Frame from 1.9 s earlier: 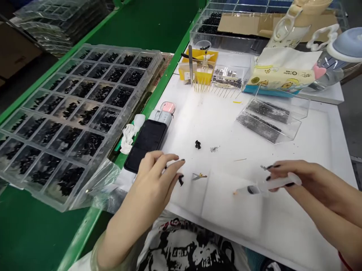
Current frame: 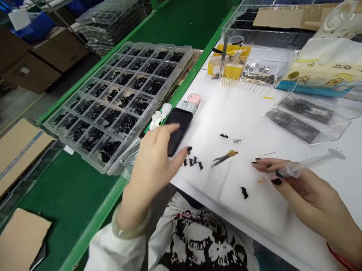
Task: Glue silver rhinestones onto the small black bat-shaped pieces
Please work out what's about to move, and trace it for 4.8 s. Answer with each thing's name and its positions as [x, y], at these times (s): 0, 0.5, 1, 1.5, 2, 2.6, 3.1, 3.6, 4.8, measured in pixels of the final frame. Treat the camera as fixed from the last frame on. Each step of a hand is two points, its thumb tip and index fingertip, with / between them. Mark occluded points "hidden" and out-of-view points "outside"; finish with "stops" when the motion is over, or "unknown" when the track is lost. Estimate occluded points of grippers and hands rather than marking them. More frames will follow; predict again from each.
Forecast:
clear glue syringe with orange tip: [300, 166] [300, 165] [360, 172] [356, 195] [342, 191] outside [355, 185] outside hidden
left hand: [184, 145]/[181, 127] [185, 129]/[177, 115] [210, 193]/[224, 186] [277, 227]/[276, 226] [264, 230]/[255, 224] [254, 228]/[250, 227] [270, 216]/[278, 216] [231, 201]/[241, 206] [242, 191]/[249, 191]
right hand: [272, 177]/[266, 175] [270, 176]/[264, 173] [321, 172]/[307, 169] [335, 198]/[311, 196] [321, 195]/[298, 196] [355, 180]/[334, 186] [334, 194]/[322, 191] outside/[358, 174] outside

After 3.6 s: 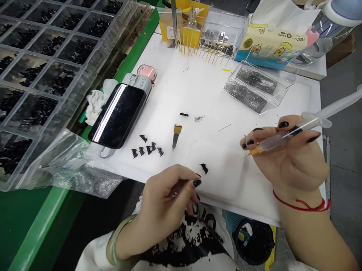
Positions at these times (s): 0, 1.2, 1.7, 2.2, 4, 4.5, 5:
clear glue syringe with orange tip: [305, 126] [325, 137] [248, 149] [246, 155] [272, 138] [281, 135] [290, 131]
small black bat-shaped piece: [204, 169] hidden [218, 170] [213, 166] stops
left hand: [190, 180]/[198, 183] [202, 168]/[208, 166] [221, 177]/[227, 165] [218, 170]/[217, 159] [214, 173]/[220, 160] [216, 172]/[212, 153] [213, 170]/[214, 165]
right hand: [305, 122]/[288, 129] [350, 109]/[342, 109] outside/[325, 144] [321, 96]/[294, 148] [267, 113]/[277, 140] unknown

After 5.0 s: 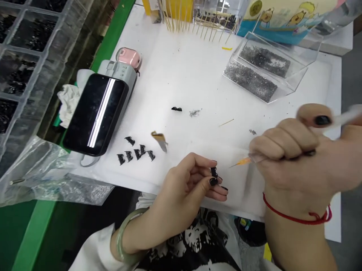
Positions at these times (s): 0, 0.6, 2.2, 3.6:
clear glue syringe with orange tip: [317, 130] [277, 138] [238, 120] [301, 113]
small black bat-shaped piece: [214, 172] [214, 173] [138, 152] [151, 134]
left hand: [213, 174]/[214, 170] [212, 178]/[213, 170] [134, 154]/[146, 144] [205, 238]/[208, 241]
right hand: [361, 105]/[313, 133] [303, 102]/[273, 125] [220, 130]/[216, 130] [285, 110]/[278, 91]

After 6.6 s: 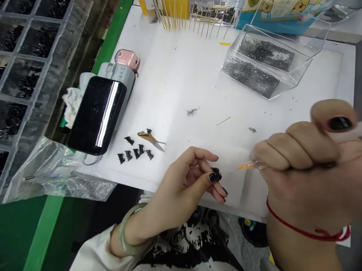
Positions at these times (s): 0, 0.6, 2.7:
clear glue syringe with orange tip: hidden [299, 135] [349, 147]
left hand: [216, 169]/[216, 161] [215, 171]/[219, 164] [221, 180]/[225, 176]

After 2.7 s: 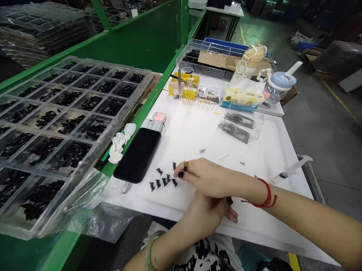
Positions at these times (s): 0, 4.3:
metal tweezers with yellow end: [186, 166] [252, 164]
left hand: [230, 202]/[232, 199] [233, 227]/[246, 230]
right hand: [177, 175]/[174, 180] [232, 179]/[229, 177]

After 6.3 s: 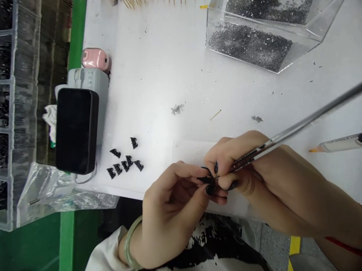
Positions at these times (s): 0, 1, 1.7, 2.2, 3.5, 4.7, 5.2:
metal tweezers with yellow end: [294, 129] [326, 89] [311, 76] [313, 69] hidden [350, 121] [347, 118]
left hand: [211, 182]/[213, 177] [211, 180]/[205, 178] [209, 181]/[205, 182] [210, 180]/[204, 181] [210, 180]/[205, 179] unknown
right hand: [219, 173]/[225, 178] [217, 176]/[220, 181] [216, 171]/[221, 175] [213, 172]/[220, 176] [246, 134]/[255, 128] [278, 122]/[284, 120] [278, 123]/[285, 124]

